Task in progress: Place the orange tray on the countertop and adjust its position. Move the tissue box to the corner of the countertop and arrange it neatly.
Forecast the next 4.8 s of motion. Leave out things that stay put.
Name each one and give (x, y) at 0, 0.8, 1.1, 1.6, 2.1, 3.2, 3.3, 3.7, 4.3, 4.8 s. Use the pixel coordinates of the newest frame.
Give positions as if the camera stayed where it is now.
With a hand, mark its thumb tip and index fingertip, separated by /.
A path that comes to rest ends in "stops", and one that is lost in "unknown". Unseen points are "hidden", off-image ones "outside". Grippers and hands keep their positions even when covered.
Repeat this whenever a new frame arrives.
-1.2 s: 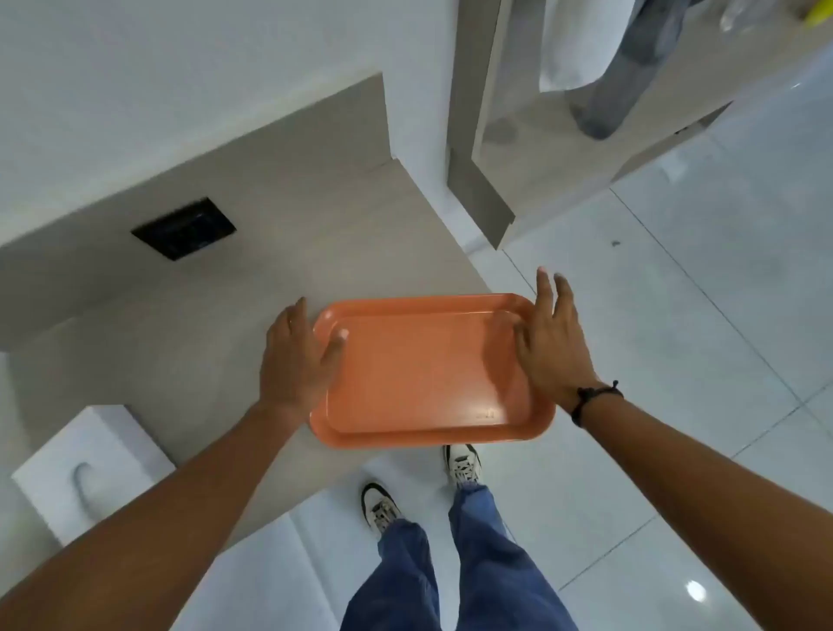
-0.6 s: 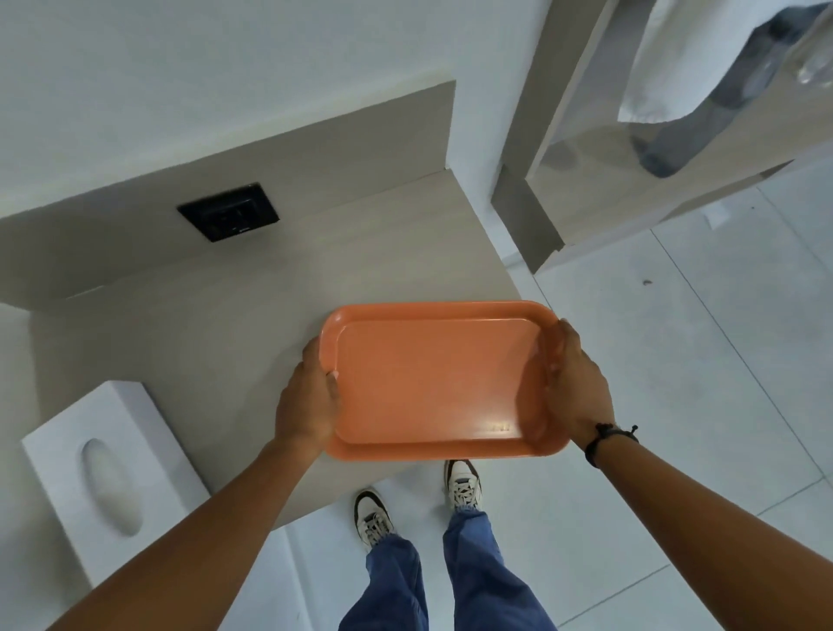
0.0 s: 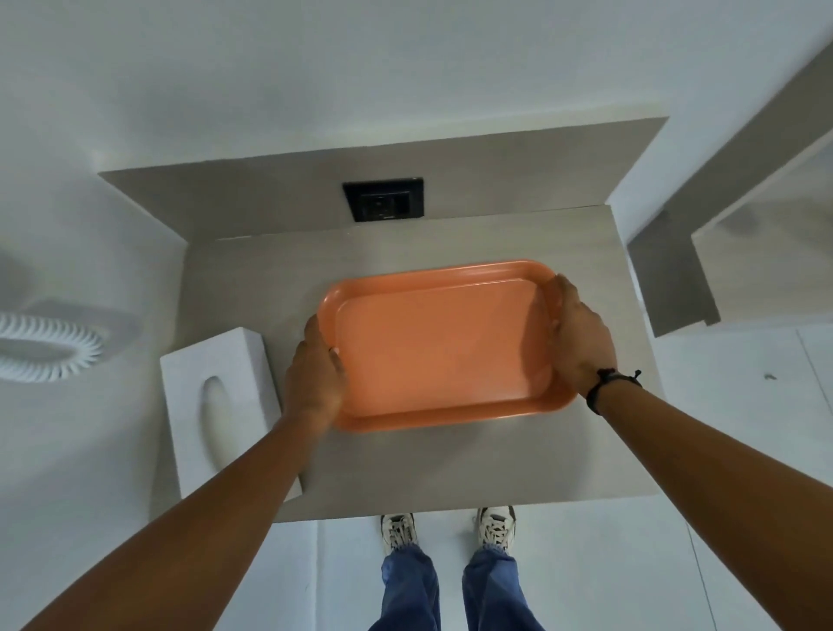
orange tray: (445, 345) (437, 341) (440, 343) (437, 311) (437, 284) stops
white tissue box: (224, 416) (224, 416) (224, 416) (224, 416) (224, 416) (224, 416) (224, 416) (213, 428) (205, 359) (204, 306)
left hand: (332, 349)/(314, 315) (369, 404)/(333, 364) (401, 464)/(352, 417) (404, 422)/(351, 374) (405, 392)/(355, 345) (310, 397)/(236, 365) (280, 418)/(191, 396) (278, 447)/(168, 448) (259, 386)/(160, 371) (251, 334)/(160, 313)
right hand: (552, 311)/(564, 275) (527, 382)/(551, 337) (520, 444)/(556, 392) (511, 406)/(551, 357) (514, 372)/(549, 325) (373, 424)/(387, 353) (333, 441)/(339, 368) (313, 446)/(316, 375) stops

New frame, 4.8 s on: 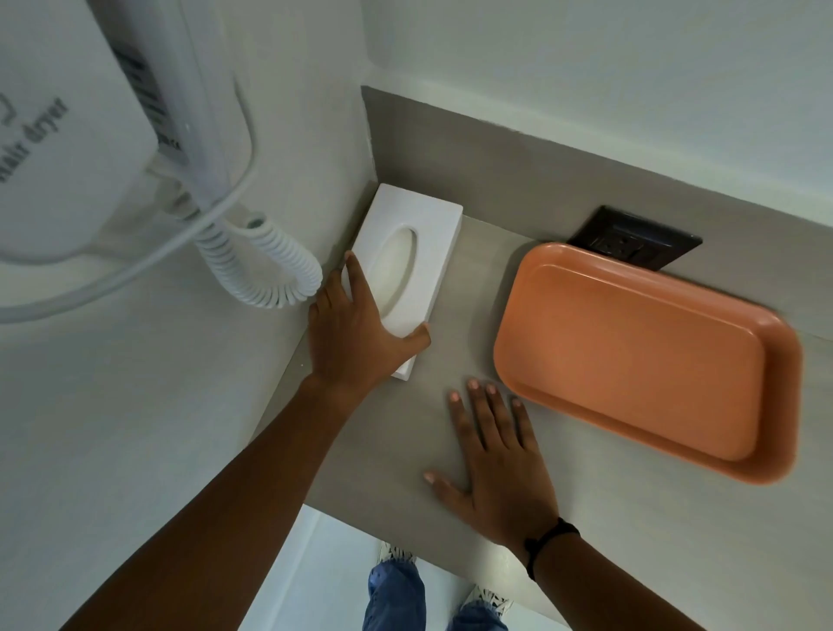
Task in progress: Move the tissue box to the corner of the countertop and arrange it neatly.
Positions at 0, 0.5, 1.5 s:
white tissue box: (397, 273) (396, 269) (378, 252)
left hand: (429, 325)/(344, 257) (404, 351)/(338, 299) (388, 381)/(322, 330)
right hand: (432, 466)/(461, 392) (424, 438)/(451, 371) (401, 335)/(432, 254)

